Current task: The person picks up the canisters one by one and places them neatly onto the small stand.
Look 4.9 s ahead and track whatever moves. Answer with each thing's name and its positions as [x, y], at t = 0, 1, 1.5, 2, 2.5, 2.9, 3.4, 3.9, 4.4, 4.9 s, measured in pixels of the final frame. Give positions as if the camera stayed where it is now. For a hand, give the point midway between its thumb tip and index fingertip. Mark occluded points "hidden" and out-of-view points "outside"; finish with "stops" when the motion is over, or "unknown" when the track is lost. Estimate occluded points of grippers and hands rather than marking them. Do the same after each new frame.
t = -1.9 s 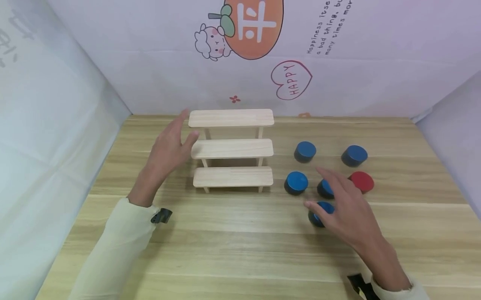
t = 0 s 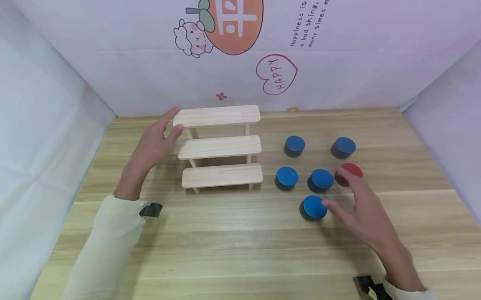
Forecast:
right hand: [333, 185] [356, 175] [361, 174] [362, 173] [361, 170] [358, 171] [355, 171] [353, 173] [357, 171] [355, 167]

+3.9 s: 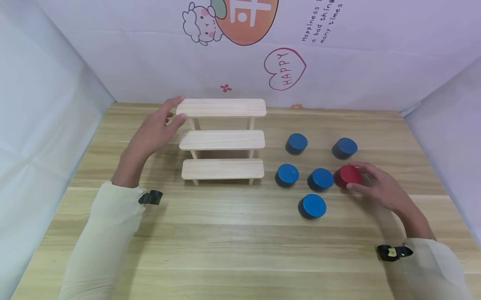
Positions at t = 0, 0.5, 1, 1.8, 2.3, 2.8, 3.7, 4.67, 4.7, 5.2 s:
red round canister: [348, 176] [351, 175] [350, 171] [342, 159] [330, 150] [318, 145] [300, 125] [270, 113] [269, 113] [255, 110]
right hand: [354, 174] [357, 172] [355, 168] [347, 156] [335, 147] [322, 140] [303, 119] [274, 109] [272, 108] [258, 106]

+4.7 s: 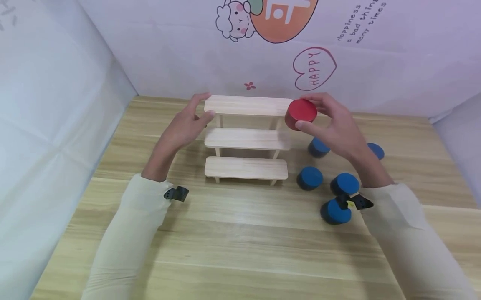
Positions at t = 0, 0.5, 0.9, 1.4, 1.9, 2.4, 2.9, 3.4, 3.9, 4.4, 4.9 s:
red round canister: [301, 114] [286, 111] [273, 105] [254, 100] [236, 96] [228, 96] stops
right hand: [304, 109] [290, 106] [276, 101] [256, 97] [238, 93] [229, 93] [229, 93] [234, 91] [252, 91] [285, 98] [296, 103]

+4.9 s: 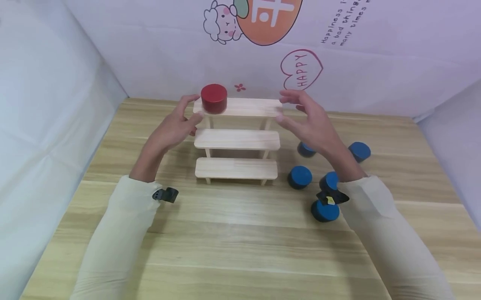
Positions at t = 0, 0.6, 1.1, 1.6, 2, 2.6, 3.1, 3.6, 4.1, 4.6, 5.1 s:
right hand: [283, 103] [303, 116] [316, 129] [324, 138] [329, 146] [341, 160] [348, 166] [350, 173] [346, 178] [338, 181] [335, 183]

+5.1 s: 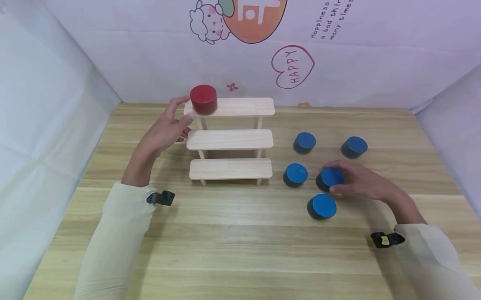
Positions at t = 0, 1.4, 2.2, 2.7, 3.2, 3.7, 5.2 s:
blue round canister: [330, 179] [330, 166] [320, 151] [316, 139] [309, 133] [302, 126] [279, 102]
right hand: [332, 179] [331, 165] [322, 147] [317, 136] [312, 127] [304, 118] [281, 96]

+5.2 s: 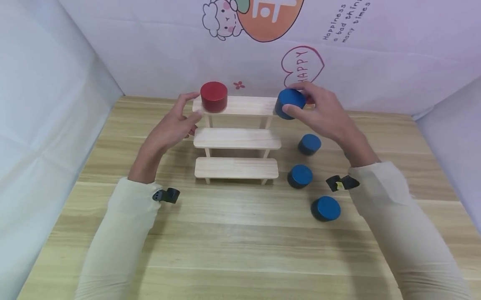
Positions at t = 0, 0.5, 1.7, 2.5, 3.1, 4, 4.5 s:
blue round canister: [290, 103] [280, 99] [265, 98] stops
left hand: [205, 103] [205, 103] [206, 102] [206, 102] [208, 101] [209, 114] [207, 116]
right hand: [292, 96] [282, 92] [266, 92] [269, 92] [277, 94] [302, 103] [311, 111]

